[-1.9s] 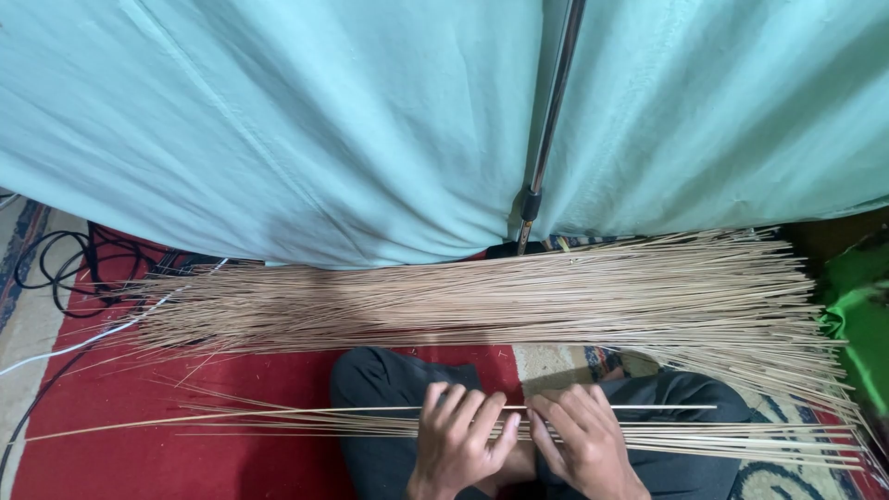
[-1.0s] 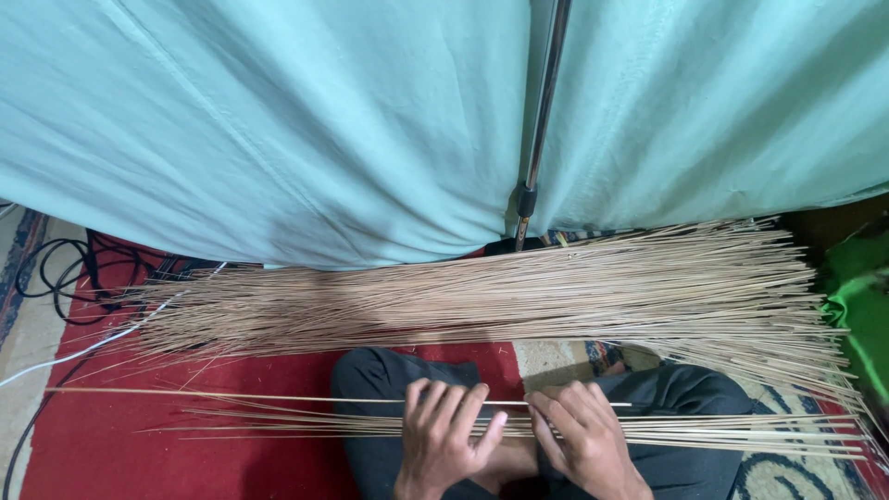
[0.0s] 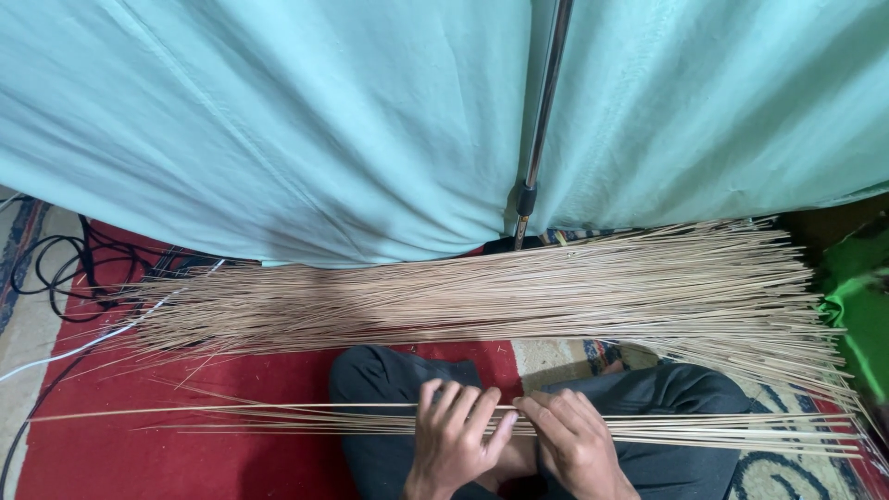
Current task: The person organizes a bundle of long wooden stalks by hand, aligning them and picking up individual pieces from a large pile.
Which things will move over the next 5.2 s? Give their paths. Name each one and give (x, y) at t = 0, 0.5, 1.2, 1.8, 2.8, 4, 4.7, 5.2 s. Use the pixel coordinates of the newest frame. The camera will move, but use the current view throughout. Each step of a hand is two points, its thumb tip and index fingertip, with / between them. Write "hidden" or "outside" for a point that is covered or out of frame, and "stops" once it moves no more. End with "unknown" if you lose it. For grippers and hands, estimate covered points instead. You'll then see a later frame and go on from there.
single thin wooden stalk: (299, 406) (300, 407) (309, 407) (343, 403) (389, 402) (423, 403) (465, 398) (474, 405)
left hand: (517, 409)/(499, 395) (516, 407)/(495, 410) (480, 393)/(453, 406) (509, 405)/(481, 405) (506, 402)/(476, 416) (497, 405)/(470, 418) (478, 398)/(454, 409) (509, 405)/(485, 412)
right hand: (537, 415)/(519, 402) (535, 417)/(518, 400) (571, 402)/(569, 380) (536, 410)/(535, 398) (538, 408)/(544, 400) (534, 409)/(541, 403) (563, 402)/(570, 389) (531, 408)/(536, 403)

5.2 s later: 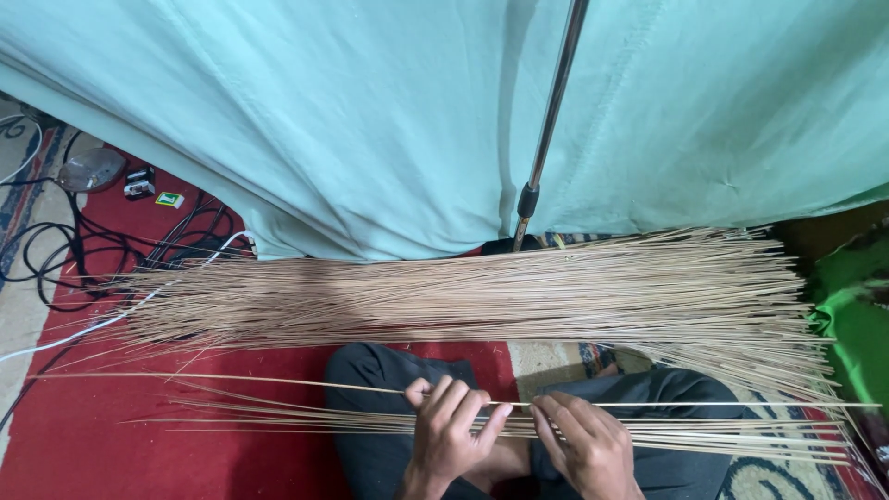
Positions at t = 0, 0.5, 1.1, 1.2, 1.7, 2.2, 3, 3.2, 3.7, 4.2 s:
single thin wooden stalk: (475, 401) (508, 394) (510, 406) (509, 405) (529, 393) (527, 402) (530, 397) (530, 404) (526, 409) (523, 409)
left hand: (510, 402)/(485, 409) (477, 394)/(455, 402) (504, 404)/(480, 418) (505, 404)/(483, 410) (462, 393)/(444, 399) (482, 402)/(459, 416) (464, 396)/(443, 409) (480, 403)/(455, 413) (486, 405)/(464, 408) (466, 406)/(439, 417)
right hand: (532, 406)/(537, 401) (574, 399)/(577, 389) (532, 408)/(538, 402) (533, 409)/(539, 403) (578, 399)/(583, 390) (536, 408)/(542, 399) (568, 400)/(575, 392) (546, 408)/(551, 397) (535, 411)/(542, 407) (529, 414)/(535, 401)

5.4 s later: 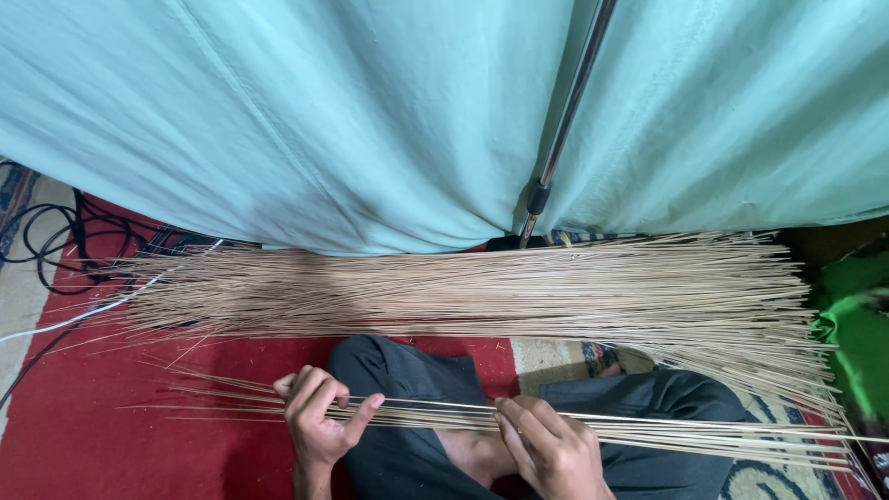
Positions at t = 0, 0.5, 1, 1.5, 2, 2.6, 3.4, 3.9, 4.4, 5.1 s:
single thin wooden stalk: (528, 411) (530, 410) (530, 408) (526, 400) (502, 409) (493, 399) (460, 400) (424, 401) (399, 401) (373, 403)
left hand: (382, 397)/(348, 409) (362, 396)/(332, 400) (443, 399)/(452, 395) (400, 398)/(406, 390) (494, 412)/(494, 394) (439, 400)/(429, 403) (461, 400)/(446, 408) (503, 413)/(485, 404) (475, 399)/(452, 412) (505, 406)/(476, 418)
right hand: (502, 419)/(499, 404) (516, 415)/(511, 401) (513, 415)/(508, 401) (548, 411)/(541, 396) (516, 421)/(510, 405) (559, 411)/(559, 397) (553, 415)/(554, 395) (540, 418)/(538, 408) (570, 409)/(569, 395) (545, 420)/(539, 403)

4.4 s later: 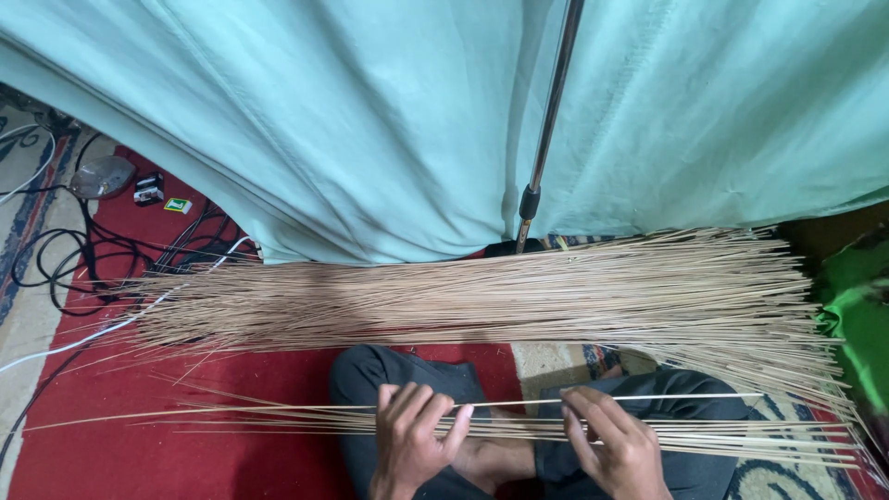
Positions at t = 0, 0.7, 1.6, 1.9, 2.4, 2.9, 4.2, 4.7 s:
single thin wooden stalk: (396, 407) (370, 410) (345, 406) (381, 397) (439, 388) (490, 400) hidden hidden
left hand: (470, 402)/(448, 416) (499, 409)/(471, 421) (464, 402)/(458, 403) (424, 397)/(420, 394) (384, 394)/(382, 387) (355, 400)/(361, 393) (444, 453)/(452, 398) (448, 431)/(439, 435)
right hand: (565, 410)/(563, 396) (540, 421)/(534, 405) (582, 406)/(576, 391) (671, 399)/(650, 376) (782, 413)/(766, 400) (815, 423)/(800, 416) (552, 452)/(554, 393) (561, 431)/(570, 435)

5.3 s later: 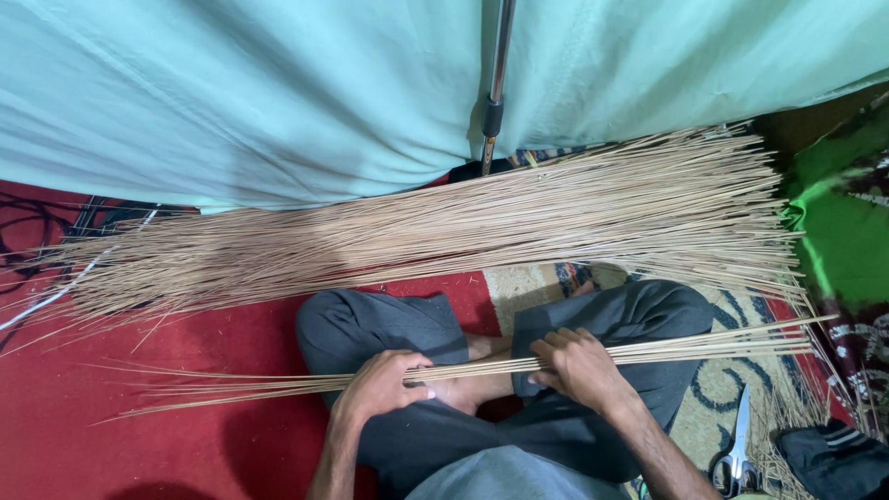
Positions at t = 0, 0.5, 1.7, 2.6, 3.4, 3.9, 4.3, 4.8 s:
small bundle of wooden stalks: (475, 369) (492, 363) stops
single thin wooden stalk: hidden hidden hidden hidden (485, 219) (431, 230) (386, 260) (334, 306)
left hand: (432, 394)/(432, 363) (409, 268)/(413, 266) (409, 257)/(412, 250) (407, 257)/(410, 247) (411, 236)/(412, 227) (259, 244)/(266, 244) (264, 269)/(262, 261) (487, 284)/(484, 275)
right hand: (533, 381)/(538, 355) (513, 252)/(516, 246) (499, 247)/(496, 227) (513, 246)/(498, 227) (511, 215)/(506, 211) (586, 229)/(581, 218) (605, 245)/(603, 227) (536, 283)/(522, 270)

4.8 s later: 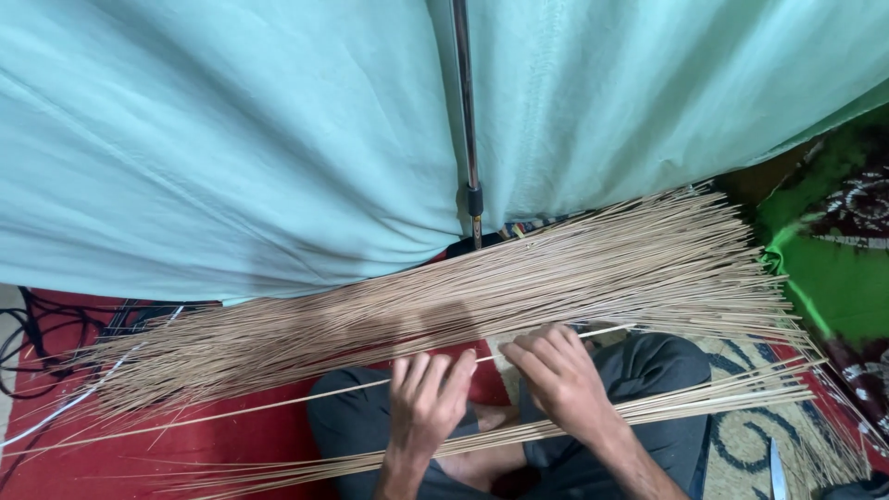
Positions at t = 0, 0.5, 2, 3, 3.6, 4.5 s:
single thin wooden stalk: (333, 393) (302, 411) (298, 437) (344, 422) (378, 417) (458, 404)
left hand: (473, 361)/(470, 353) (444, 388)/(437, 372) (495, 390)/(491, 390) (485, 404)/(476, 416) (430, 404)/(425, 410) (456, 405)/(452, 409)
right hand: (521, 356)/(506, 345) (560, 355)/(545, 347) (509, 397)/(501, 384) (492, 417)/(489, 399) (537, 386)/(534, 376) (506, 402)/(508, 391)

